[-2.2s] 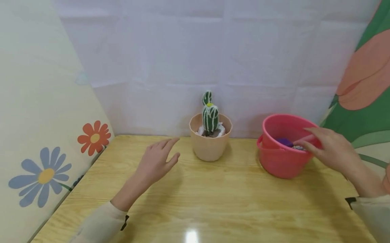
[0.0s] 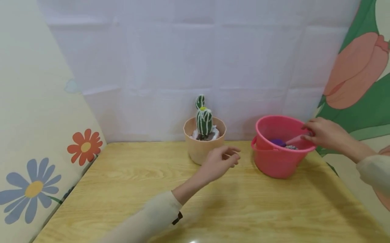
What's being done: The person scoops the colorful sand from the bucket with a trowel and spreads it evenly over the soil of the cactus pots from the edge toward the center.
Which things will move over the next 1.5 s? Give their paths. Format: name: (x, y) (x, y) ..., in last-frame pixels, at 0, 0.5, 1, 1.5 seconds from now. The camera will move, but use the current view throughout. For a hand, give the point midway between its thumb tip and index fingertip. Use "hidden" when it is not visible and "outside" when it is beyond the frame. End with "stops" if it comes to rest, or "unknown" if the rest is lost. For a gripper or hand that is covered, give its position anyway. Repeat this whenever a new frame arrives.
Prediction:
left hand: (227, 153) (244, 141) (248, 134) (245, 131)
right hand: (288, 134) (282, 138) (279, 141) (275, 143)

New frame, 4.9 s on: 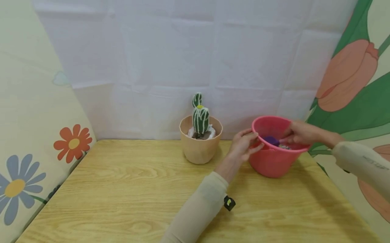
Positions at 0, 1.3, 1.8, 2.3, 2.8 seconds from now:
purple trowel with pink handle: (277, 142) (284, 138) (286, 132) (288, 131) hidden
right hand: (267, 143) (280, 136) (286, 133) (286, 131) unknown

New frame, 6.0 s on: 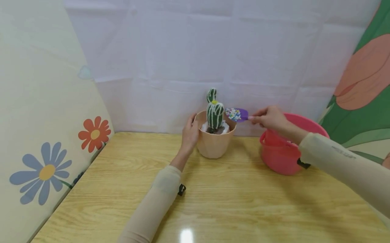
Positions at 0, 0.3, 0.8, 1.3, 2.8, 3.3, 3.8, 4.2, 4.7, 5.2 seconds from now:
purple trowel with pink handle: (244, 116) (243, 116) (241, 116) (242, 114) (276, 115) (296, 115) (305, 116) (307, 119) (304, 126) (298, 131)
left hand: (184, 116) (184, 116) (184, 116) (184, 116) (190, 110) (211, 116) (244, 126) (254, 129) (254, 126) (256, 125)
right hand: (237, 119) (235, 119) (234, 118) (234, 117) (267, 118) (286, 119) (298, 120) (299, 122) (296, 127) (290, 130)

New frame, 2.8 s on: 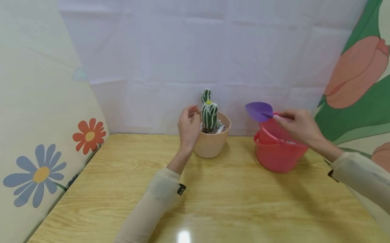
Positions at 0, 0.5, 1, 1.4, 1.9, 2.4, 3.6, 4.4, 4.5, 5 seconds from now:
purple trowel with pink handle: (268, 114) (287, 114) (296, 115) (299, 117) (296, 124) (291, 130) (287, 135) (283, 136) stops
left hand: (185, 110) (206, 116) (237, 125) (248, 128) (247, 125) stops
right hand: (259, 117) (278, 117) (289, 118) (291, 121) (288, 126) (283, 128) (278, 134) (274, 136) stops

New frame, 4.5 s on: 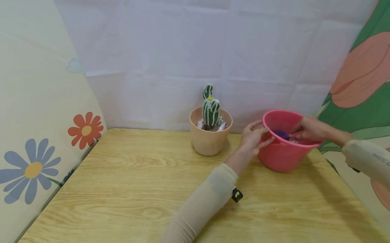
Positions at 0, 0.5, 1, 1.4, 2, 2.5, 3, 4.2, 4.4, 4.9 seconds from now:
purple trowel with pink handle: (287, 136) (288, 137) (292, 139) (295, 139) (296, 136) (297, 134) (299, 130) (290, 124) (287, 123) (274, 124)
left hand: (253, 124) (253, 124) (252, 124) (252, 123) (252, 124) (252, 124) (252, 124) (241, 133) (237, 133) (224, 129)
right hand: (277, 136) (278, 137) (283, 137) (290, 136) (292, 134) (295, 134) (297, 131) (286, 127) (283, 126) (271, 127)

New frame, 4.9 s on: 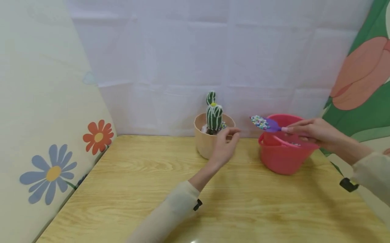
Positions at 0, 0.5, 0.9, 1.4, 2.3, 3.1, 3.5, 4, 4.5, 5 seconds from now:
purple trowel with pink handle: (275, 127) (264, 128) (257, 126) (249, 125) (245, 124) (244, 123) stops
left hand: (226, 132) (198, 118) (185, 115) (184, 118) stops
right hand: (272, 130) (261, 131) (254, 129) (246, 128) (240, 127) (238, 125) (238, 124) (238, 124) stops

